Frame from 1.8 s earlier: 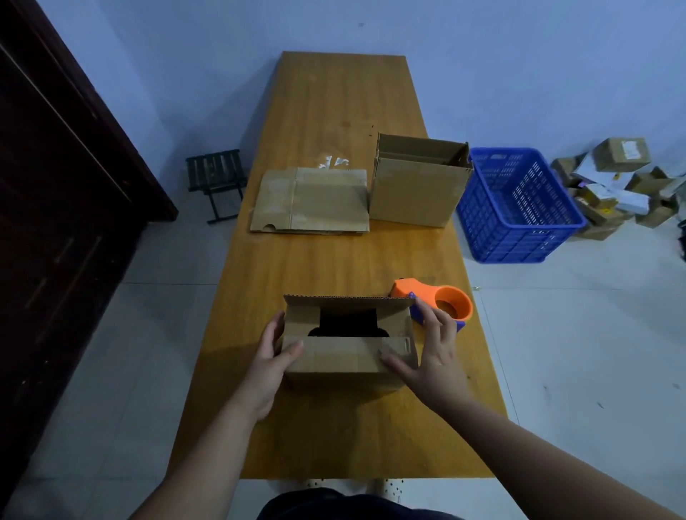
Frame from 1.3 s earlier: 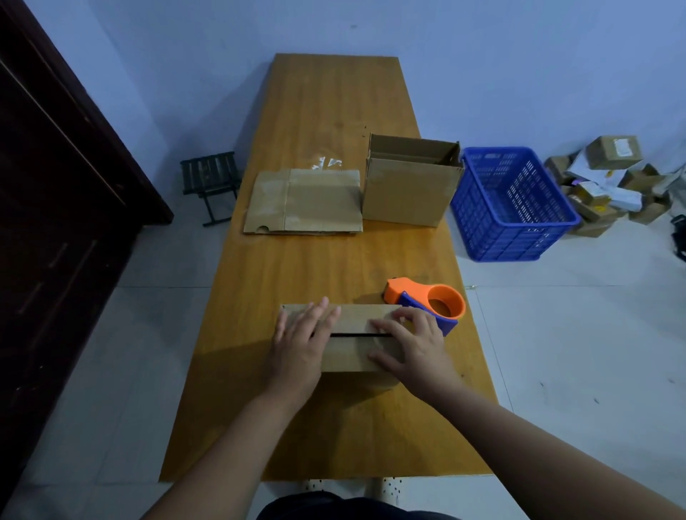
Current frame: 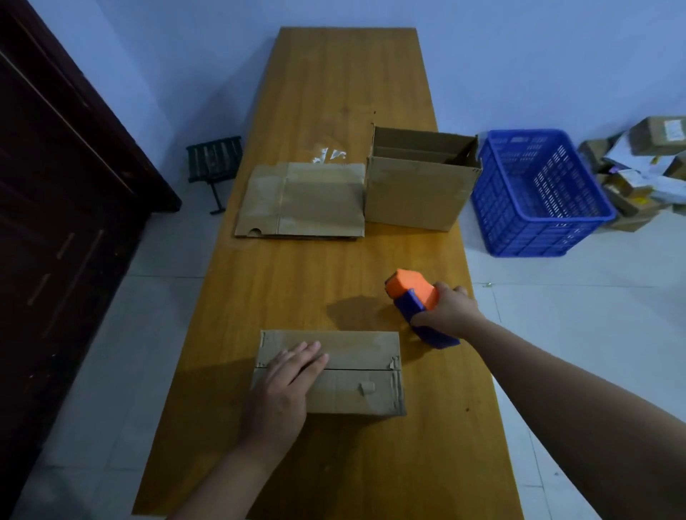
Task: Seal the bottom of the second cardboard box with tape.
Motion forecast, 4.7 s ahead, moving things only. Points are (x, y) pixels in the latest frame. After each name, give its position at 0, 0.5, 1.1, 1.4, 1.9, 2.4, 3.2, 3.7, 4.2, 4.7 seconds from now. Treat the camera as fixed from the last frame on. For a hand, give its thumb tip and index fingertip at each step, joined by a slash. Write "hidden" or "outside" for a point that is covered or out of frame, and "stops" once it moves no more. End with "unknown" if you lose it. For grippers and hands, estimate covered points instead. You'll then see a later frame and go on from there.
small brown cardboard box: (329, 373) (318, 371) (309, 383) stops
orange and blue tape dispenser: (422, 308) (357, 347) (328, 359) (327, 338) (350, 330) (315, 339) (298, 334) (303, 332) (307, 334) (309, 334)
left hand: (299, 373)/(319, 353) (283, 322)/(336, 338) (294, 322)/(293, 320) (284, 316)/(291, 317) (285, 321)/(286, 325) (246, 346)/(247, 353) (247, 353)/(249, 353) (252, 357)/(251, 359) (254, 392)/(255, 384) (254, 366)/(247, 342)
right hand: (408, 318)/(430, 291) (361, 358)/(334, 349) (332, 368)/(313, 346) (345, 330)/(330, 309) (351, 362)/(362, 327) (318, 365)/(331, 325) (309, 356)/(324, 303) (312, 354)/(326, 303) (315, 354)/(327, 312) (315, 355)/(331, 313)

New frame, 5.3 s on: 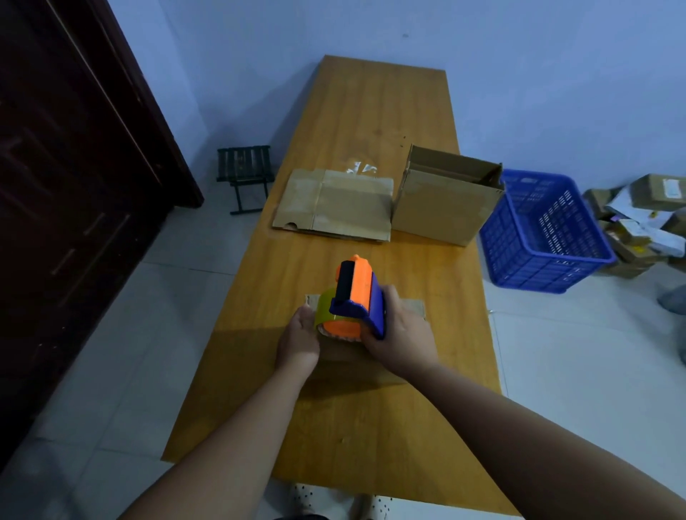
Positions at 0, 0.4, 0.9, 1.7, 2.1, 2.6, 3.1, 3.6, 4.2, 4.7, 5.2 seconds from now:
small brown cardboard box: (354, 352) (371, 354) (376, 356) (379, 353) (385, 352) (386, 353) (394, 353) (383, 346) (380, 343) (377, 341) (354, 336)
orange and blue tape dispenser: (353, 301) (384, 304) (396, 303) (434, 319) (447, 324) (458, 331) (491, 340) (474, 326) (479, 342) (466, 354) (446, 354)
left hand: (304, 299)/(313, 305) (317, 305)/(321, 312) (317, 305)/(320, 312) (325, 306)/(328, 314) (327, 306)/(330, 317) (330, 306)/(331, 315) (353, 320)/(368, 277) (380, 307)/(369, 281) (382, 313)/(369, 281) (384, 318)/(396, 290) (409, 330)/(397, 291)
right hand: (352, 321)/(369, 288) (391, 317)/(394, 283) (405, 322)/(407, 294) (433, 331)/(440, 307) (448, 336)/(456, 303) (474, 340)/(474, 307) (486, 354)/(493, 346) (471, 336)/(480, 310) (477, 353)/(486, 325) (462, 363)/(474, 339) (442, 363)/(457, 337)

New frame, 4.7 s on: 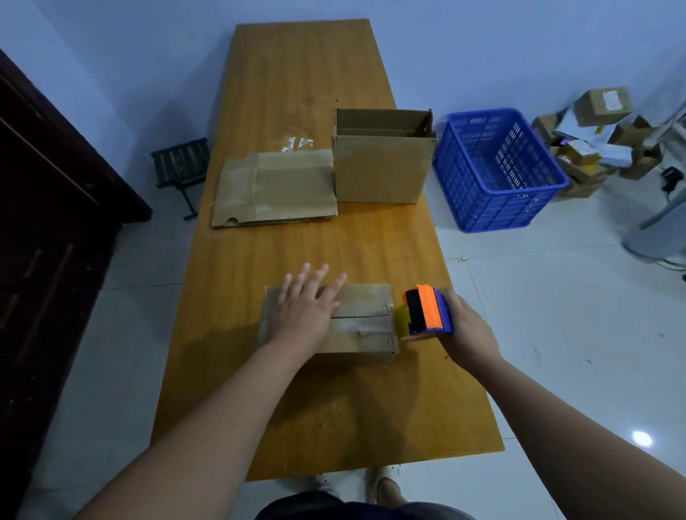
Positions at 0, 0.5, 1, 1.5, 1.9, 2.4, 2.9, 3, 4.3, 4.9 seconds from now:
small brown cardboard box: (332, 323) (309, 321) (277, 310) (278, 310) (278, 312) (272, 314) (268, 310) (267, 309) (270, 319) (310, 352)
orange and blue tape dispenser: (424, 313) (405, 319) (389, 294) (413, 305) (407, 307) (395, 299) (406, 297) (406, 296) (398, 290) (357, 313)
left hand: (334, 298)/(342, 267) (360, 305)/(343, 268) (338, 296)/(319, 259) (336, 296)/(318, 260) (336, 296)/(318, 260) (337, 294)/(317, 260) (339, 294)/(318, 261) (339, 294)/(318, 261) (347, 306)/(356, 298) (310, 286)/(298, 265)
right hand: (422, 323)/(430, 296) (403, 328)/(414, 299) (390, 309)/(389, 274) (412, 323)/(416, 287) (412, 319)/(408, 276) (362, 299)/(375, 268) (363, 305)/(390, 296) (366, 305)/(388, 296) (373, 257)/(396, 270) (339, 268)/(339, 292)

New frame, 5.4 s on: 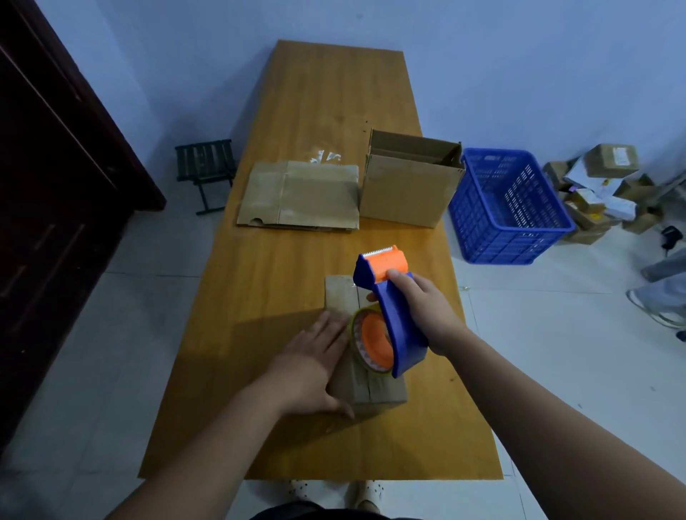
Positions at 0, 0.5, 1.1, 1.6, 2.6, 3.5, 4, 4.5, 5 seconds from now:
small brown cardboard box: (358, 348) (367, 296) (381, 291) (381, 291) (381, 291) (381, 291) (381, 291) (383, 293) (393, 287)
orange and blue tape dispenser: (387, 313) (402, 300) (395, 303) (384, 296) (407, 311) (405, 306) (402, 306) stops
left hand: (357, 409)/(353, 319) (360, 328)/(367, 306) (346, 257)/(356, 257) (336, 285)/(336, 274) (329, 318)/(329, 312) (328, 323)/(333, 316) (336, 325)/(340, 329) (331, 335)/(334, 312) (385, 347)/(352, 292)
right hand: (382, 270)/(378, 288) (403, 261)/(388, 277) (379, 269)/(379, 280) (367, 302)/(372, 231) (399, 329)/(415, 305) (401, 321)/(415, 284) (402, 314)/(410, 289) (403, 312)/(411, 291) (398, 316)/(408, 289)

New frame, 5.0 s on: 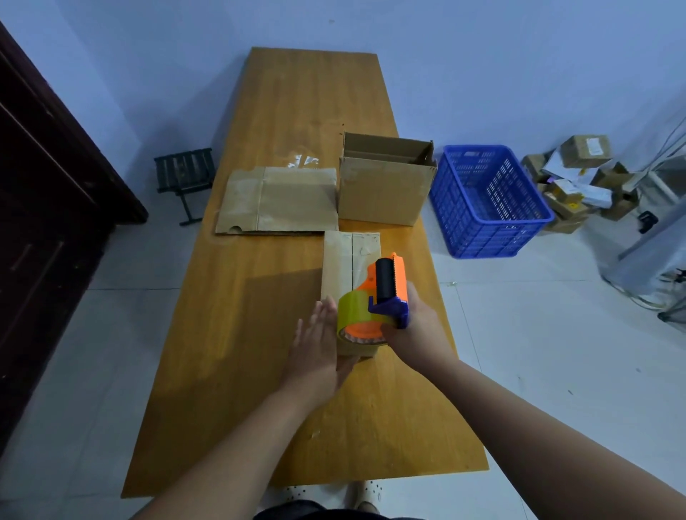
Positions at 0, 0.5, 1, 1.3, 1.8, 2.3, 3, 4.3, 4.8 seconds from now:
small brown cardboard box: (347, 287) (344, 287) (356, 287) (367, 284) (389, 277) (396, 268) (391, 262) (377, 262) (376, 265)
orange and blue tape dispenser: (375, 302) (381, 302) (429, 313) (428, 319) (424, 320) (436, 312) (435, 321) (447, 320) (440, 317)
left hand: (364, 346)/(328, 294) (328, 348)/(332, 295) (326, 342)/(338, 299) (321, 348)/(337, 295) (375, 324)/(359, 300) (399, 300)/(395, 275) (398, 302)/(394, 273) (395, 295)/(394, 274) (394, 295)/(394, 274)
right hand: (375, 316)/(383, 288) (386, 318)/(388, 283) (437, 325)/(436, 293) (431, 326)/(432, 298) (429, 329)/(433, 300) (444, 320)/(444, 292) (449, 329)/(446, 300) (406, 328)/(423, 320) (403, 328)/(420, 312)

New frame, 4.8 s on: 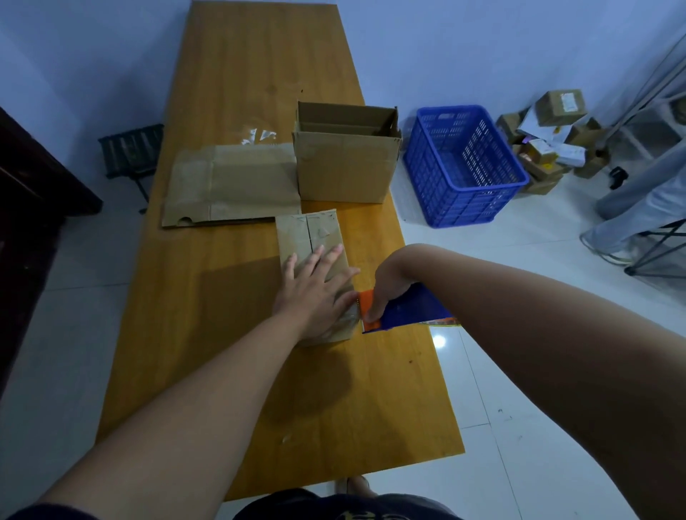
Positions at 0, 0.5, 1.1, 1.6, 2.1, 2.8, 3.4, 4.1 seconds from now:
small brown cardboard box: (316, 276) (316, 276) (314, 272) (310, 269) (305, 272) (301, 281) (300, 288) (299, 289)
orange and blue tape dispenser: (409, 307) (432, 289) (395, 290) stops
left hand: (359, 288)/(359, 263) (359, 290)/(360, 271) (365, 315)/(360, 274) (359, 307)/(354, 265) (357, 309)/(350, 267) (318, 290)/(316, 258) (266, 333)/(277, 313) (271, 354)/(276, 319)
right hand: (369, 324)/(388, 302) (392, 297)/(411, 274) (364, 296)/(368, 272) (364, 285)/(373, 261) (361, 288)/(361, 257) (332, 302)/(321, 286) (347, 338)/(329, 305) (345, 333)/(329, 302)

